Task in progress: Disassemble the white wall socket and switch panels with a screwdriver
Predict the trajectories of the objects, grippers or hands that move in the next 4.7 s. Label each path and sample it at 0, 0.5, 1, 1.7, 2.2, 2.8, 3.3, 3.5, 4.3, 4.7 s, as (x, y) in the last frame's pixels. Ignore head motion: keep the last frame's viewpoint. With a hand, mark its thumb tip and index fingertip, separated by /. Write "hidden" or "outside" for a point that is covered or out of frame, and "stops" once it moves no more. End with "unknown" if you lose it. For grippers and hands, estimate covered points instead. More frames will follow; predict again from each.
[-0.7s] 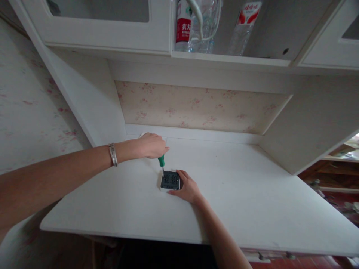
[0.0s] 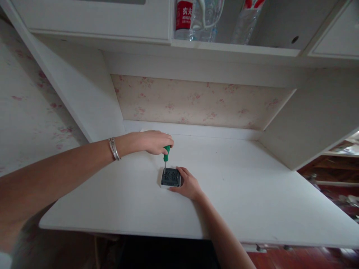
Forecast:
green-handled screwdriver: (166, 155) (164, 156) (168, 157) (168, 159) (168, 159) (167, 164) (165, 159) (167, 158) (165, 161) (166, 157)
left hand: (168, 154)/(168, 151) (174, 147)/(167, 148) (169, 157)/(171, 154) (169, 158)/(170, 154) (171, 156)/(169, 150) (175, 150)/(168, 148) (174, 146)/(166, 145) (172, 152)/(172, 148) (175, 151)/(165, 148) (168, 155)/(173, 153)

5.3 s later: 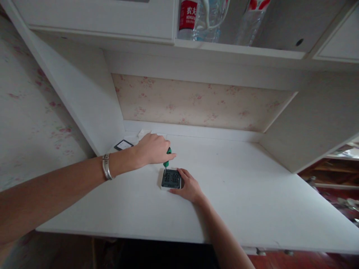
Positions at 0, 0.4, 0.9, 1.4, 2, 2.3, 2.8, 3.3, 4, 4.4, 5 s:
left hand: (176, 155)/(165, 150) (175, 164)/(182, 159) (171, 162)/(174, 154) (174, 154)/(174, 150) (177, 151)/(171, 147) (167, 159)/(167, 153) (170, 156)/(173, 154) (173, 158)/(175, 152) (169, 156)/(174, 153) (170, 155)/(175, 152) unknown

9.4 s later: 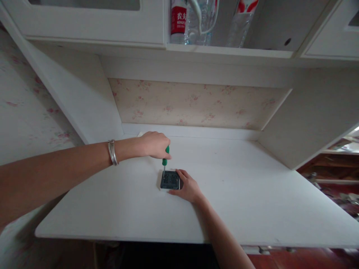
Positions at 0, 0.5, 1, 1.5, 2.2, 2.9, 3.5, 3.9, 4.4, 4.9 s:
green-handled screwdriver: (165, 158) (163, 161) (163, 159) (162, 161) (161, 154) (182, 175) (184, 176) (179, 178) (179, 183) (179, 183)
left hand: (169, 158)/(166, 151) (173, 154)/(167, 149) (161, 161)/(169, 152) (171, 155)/(162, 151) (167, 142)/(156, 145) (172, 172)/(174, 182) (163, 192)/(163, 167) (163, 189)/(165, 168) stops
right hand: (171, 193)/(175, 169) (171, 193)/(175, 169) (171, 193)/(175, 169) (171, 193)/(175, 169) (171, 193)/(177, 167) (180, 182)/(175, 178) (184, 179)/(184, 182) (181, 180)/(182, 186) (180, 178)/(178, 177) (179, 181)/(177, 177)

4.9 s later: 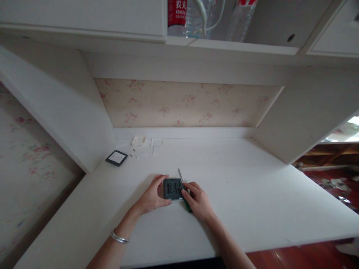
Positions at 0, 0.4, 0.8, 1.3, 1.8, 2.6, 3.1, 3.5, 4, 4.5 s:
dark gray switch module: (173, 188) (174, 188) (171, 178) (171, 178) (172, 179) stops
left hand: (170, 202)/(169, 177) (171, 201)/(169, 177) (167, 188)/(163, 168) (164, 181)/(164, 170) (164, 181)/(164, 171) (165, 181)/(166, 176) (165, 182)/(168, 175) (165, 182)/(168, 175) (165, 183)/(166, 176) (165, 183)/(165, 177)
right hand: (185, 191)/(182, 186) (184, 188)/(182, 181) (182, 179)/(180, 173) (182, 178)/(180, 173) (183, 179)/(181, 174) stops

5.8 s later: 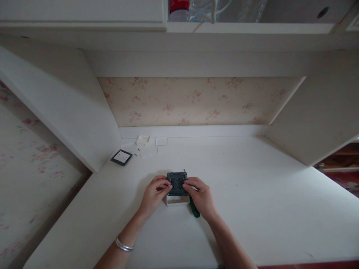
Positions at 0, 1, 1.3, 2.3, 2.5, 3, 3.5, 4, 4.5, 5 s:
dark gray switch module: (177, 184) (184, 177) (184, 176) (151, 164) (138, 162) (140, 163) (169, 154) (175, 141) stops
white square mounting box: (178, 200) (178, 200) (178, 200) (178, 200) (178, 200) (178, 200) (178, 200) (177, 183) (178, 156) (164, 149)
left hand: (172, 186)/(171, 185) (157, 165)/(159, 164) (156, 161)/(157, 156) (149, 172)/(152, 172) (137, 170)/(140, 169) (138, 169)/(141, 170) (166, 156)/(168, 159) (174, 142)/(174, 142) (171, 174)/(172, 174) (177, 185)/(180, 187)
right hand: (185, 185)/(183, 184) (193, 179)/(191, 177) (192, 179)/(191, 176) (170, 159)/(169, 156) (164, 161)/(164, 158) (160, 158)/(159, 160) (184, 210)/(184, 204) (185, 192)/(188, 199) (185, 160)/(186, 163) (171, 154)/(174, 154)

